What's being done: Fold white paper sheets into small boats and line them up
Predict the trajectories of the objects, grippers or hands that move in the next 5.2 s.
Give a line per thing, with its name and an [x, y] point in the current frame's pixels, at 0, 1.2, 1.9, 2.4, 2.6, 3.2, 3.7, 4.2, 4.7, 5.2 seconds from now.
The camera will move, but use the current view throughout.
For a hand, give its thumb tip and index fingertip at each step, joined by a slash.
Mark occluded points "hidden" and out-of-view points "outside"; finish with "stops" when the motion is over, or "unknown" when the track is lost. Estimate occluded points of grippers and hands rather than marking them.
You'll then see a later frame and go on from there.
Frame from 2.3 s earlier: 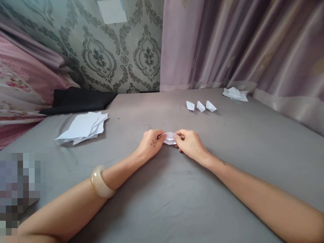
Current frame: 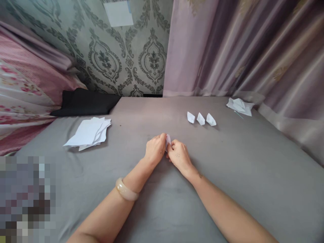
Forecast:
white paper boat: [169, 140] [160, 134] [164, 133] [181, 115] stops
white paper sheet: [85, 133] [85, 133] [85, 133] [85, 133] [85, 133] [85, 133] [85, 133] [85, 133] [91, 128] [92, 128]
left hand: [165, 139]/[166, 140] [160, 134]/[162, 135] [160, 127]/[161, 128] [160, 128]/[159, 128] [159, 128]/[159, 128] [160, 128]/[160, 128] [159, 128]/[160, 128] [141, 125]/[143, 128] [101, 129]/[90, 127] [100, 128]/[88, 130]
right hand: [168, 143]/[168, 149] [162, 145]/[161, 143] [166, 141]/[163, 141] [182, 122]/[181, 124] [182, 122]/[182, 123] [183, 124]/[183, 120] [164, 153]/[161, 150] [163, 157]/[159, 152] stops

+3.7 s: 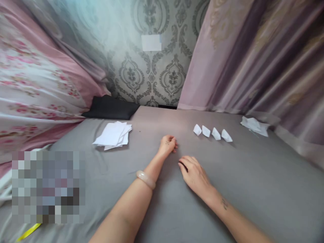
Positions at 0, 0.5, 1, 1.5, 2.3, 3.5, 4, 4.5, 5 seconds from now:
white paper sheet: [110, 134] [110, 134] [115, 131] [115, 131] [162, 135] [182, 163] [182, 159] stops
left hand: [175, 138]/[176, 139] [160, 134]/[161, 136] [124, 133]/[114, 130] [122, 132]/[111, 133] [156, 130]/[159, 126] [165, 167]/[176, 164] [173, 163]/[172, 166] [173, 158]/[170, 162] [172, 158]/[168, 163]
right hand: [181, 162]/[178, 160] [180, 166]/[176, 162] [180, 167]/[176, 162] [180, 166]/[176, 161] [184, 160]/[179, 159] [193, 168]/[183, 168] [189, 167]/[184, 167] [191, 161]/[191, 168] [190, 162]/[193, 170]

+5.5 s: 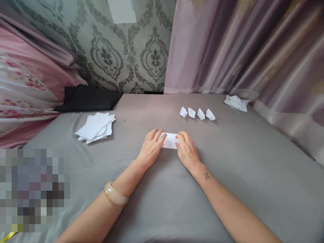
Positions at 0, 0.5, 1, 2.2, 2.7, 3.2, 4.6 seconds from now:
left hand: [162, 143]/[166, 138] [156, 145]/[162, 136] [154, 145]/[160, 140] [162, 152]/[164, 154] [162, 146]/[162, 149] [162, 144]/[160, 149] [163, 153]/[164, 153]
right hand: [179, 144]/[174, 138] [168, 149]/[170, 137] [174, 137]/[174, 133] [176, 156]/[171, 140] [175, 144]/[174, 147] [174, 142]/[175, 146] [173, 148]/[167, 148]

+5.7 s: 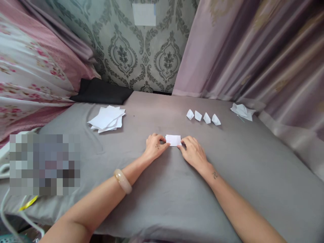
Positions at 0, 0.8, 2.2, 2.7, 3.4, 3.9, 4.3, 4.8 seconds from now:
right hand: [179, 146]/[181, 144] [179, 143]/[173, 142] [176, 143]/[173, 145] [175, 141]/[175, 144] [175, 141]/[175, 144] [174, 141]/[175, 144] [176, 142]/[177, 144] [173, 151]/[169, 146]

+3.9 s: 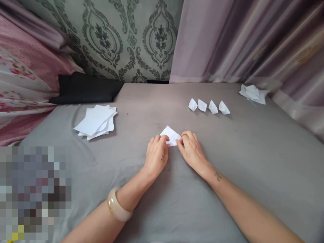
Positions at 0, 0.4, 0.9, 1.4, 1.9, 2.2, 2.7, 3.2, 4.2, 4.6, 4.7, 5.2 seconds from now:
white paper sheet: [171, 136] [171, 135] [173, 137] [172, 137] [169, 141] [168, 142] [171, 143] [173, 140] stops
left hand: [166, 145]/[169, 142] [166, 145]/[174, 142] [165, 145]/[174, 142] [161, 136]/[161, 135] [158, 143]/[158, 136] [165, 155]/[168, 151] [166, 154]/[169, 153] [171, 145]/[170, 148] [167, 143]/[166, 146] stops
right hand: [178, 140]/[179, 143] [179, 141]/[181, 143] [177, 154]/[171, 147] [170, 158]/[168, 145] [174, 153]/[169, 146] [176, 150]/[170, 148] [185, 157]/[174, 152] [186, 155]/[174, 151] [186, 154]/[172, 151] [187, 154]/[172, 150] [186, 153]/[171, 151] [183, 152]/[169, 147]

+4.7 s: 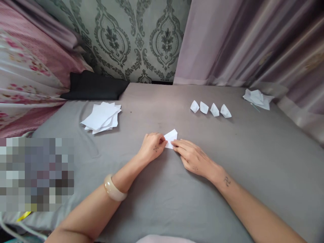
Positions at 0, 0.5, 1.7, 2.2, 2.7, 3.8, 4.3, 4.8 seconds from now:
left hand: [165, 142]/[165, 144] [166, 141]/[165, 144] [162, 146]/[160, 143] [159, 144]/[160, 138] [168, 138]/[169, 136] [167, 137]/[169, 138] [167, 139]/[168, 140] [167, 141]/[166, 143]
right hand: [184, 152]/[170, 149] [181, 151]/[168, 146] [178, 154]/[167, 146] [170, 146]/[168, 127] [173, 146]/[177, 131] [182, 138]/[179, 140] [184, 140]/[179, 142] [186, 141]/[179, 142]

